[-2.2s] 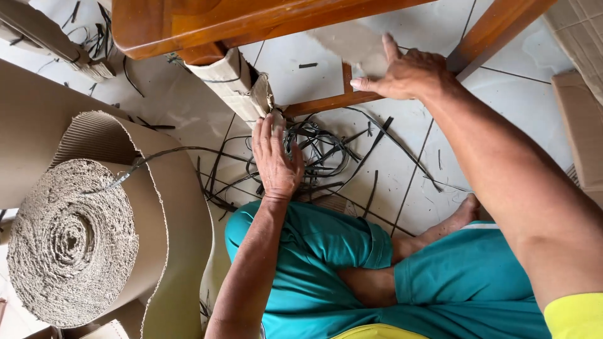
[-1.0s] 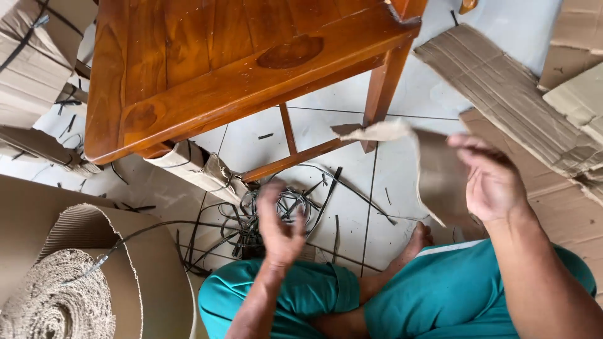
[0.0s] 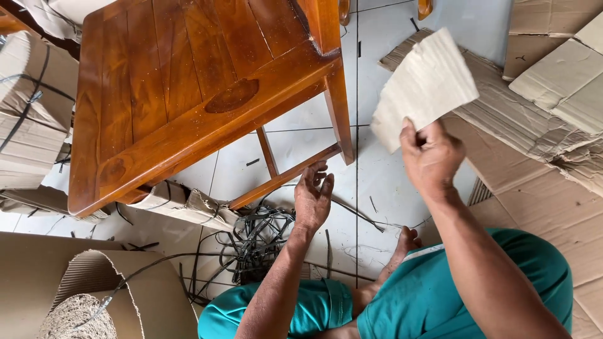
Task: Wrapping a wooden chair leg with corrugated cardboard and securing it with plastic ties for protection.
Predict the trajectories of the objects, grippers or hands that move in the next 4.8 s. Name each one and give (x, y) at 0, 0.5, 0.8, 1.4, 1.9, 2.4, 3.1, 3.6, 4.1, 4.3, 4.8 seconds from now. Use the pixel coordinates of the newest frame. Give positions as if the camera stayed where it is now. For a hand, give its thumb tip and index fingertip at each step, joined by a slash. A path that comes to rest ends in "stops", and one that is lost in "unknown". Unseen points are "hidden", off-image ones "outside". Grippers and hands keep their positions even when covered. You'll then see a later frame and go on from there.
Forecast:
corrugated cardboard strip: (424, 89) (367, 123) (344, 127) (333, 115) (333, 117) (332, 111) (330, 128) (321, 130) (318, 142) (315, 137) (338, 150)
left hand: (333, 178)/(328, 165) (361, 151)/(348, 116) (329, 118)/(332, 116) (316, 105)/(311, 104) (316, 105)/(320, 119) (317, 113)/(325, 124) (339, 128)/(330, 120) (336, 126)/(327, 115) (343, 130)/(332, 113) (341, 133)/(330, 114) (327, 144)/(301, 139)
right hand: (411, 123)/(416, 142) (338, 168)/(346, 150) (341, 121)/(359, 94) (339, 94)/(348, 70) (337, 100)/(348, 78) (318, 115)/(344, 79) (320, 136)/(326, 110) (318, 144)/(319, 134) (319, 149)/(318, 118) (313, 154)/(314, 121) (349, 112)/(346, 115)

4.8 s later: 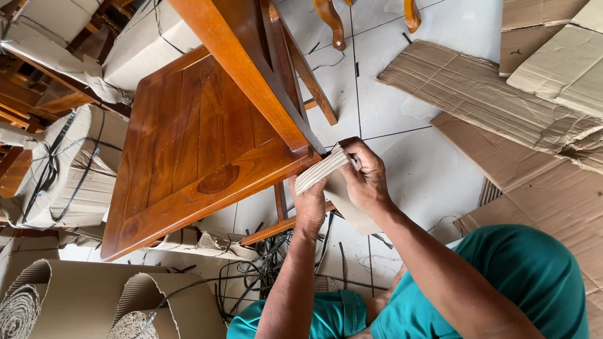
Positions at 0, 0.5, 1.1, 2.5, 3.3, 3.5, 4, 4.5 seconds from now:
corrugated cardboard strip: (337, 186) (344, 181) (340, 194) (343, 191) (338, 209) (313, 230) (289, 210) (287, 209)
left hand: (330, 177)/(309, 172) (314, 179)/(322, 180) (312, 181)/(320, 189) (306, 164)/(332, 168) (320, 210)/(315, 177) (317, 233)/(298, 226) (256, 230)/(265, 239) (252, 233)/(273, 241)
right hand: (335, 157)/(334, 158) (355, 144)/(350, 149) (350, 153)/(345, 161) (340, 234)/(368, 214) (355, 232)/(362, 217) (334, 246)/(332, 239) (312, 190)/(299, 186) (295, 223)/(283, 200)

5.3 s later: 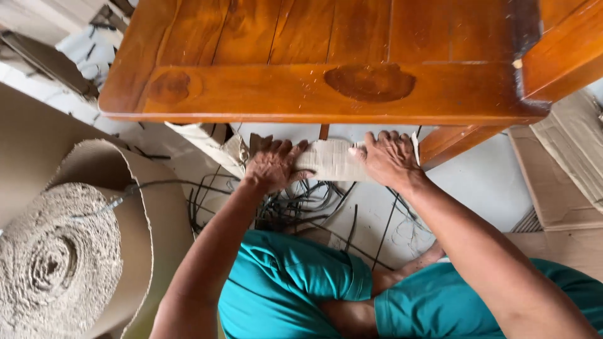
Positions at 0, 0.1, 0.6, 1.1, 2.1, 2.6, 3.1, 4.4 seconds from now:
corrugated cardboard strip: (334, 160) (337, 159) (330, 166) (329, 159) (347, 158) (347, 171) (339, 172) (322, 166)
left hand: (312, 173)/(305, 141) (314, 173)/(306, 140) (278, 160)/(299, 165) (303, 174)/(297, 164) (300, 172)/(298, 165) (263, 175)/(251, 185) (257, 172)/(254, 180) (402, 170)/(398, 164)
right hand: (358, 149)/(372, 140) (361, 150)/(371, 130) (344, 177)/(361, 161) (361, 169)/(370, 160) (414, 172)/(413, 172) (429, 185)/(425, 190) (416, 187)/(416, 196) (391, 183)/(386, 192)

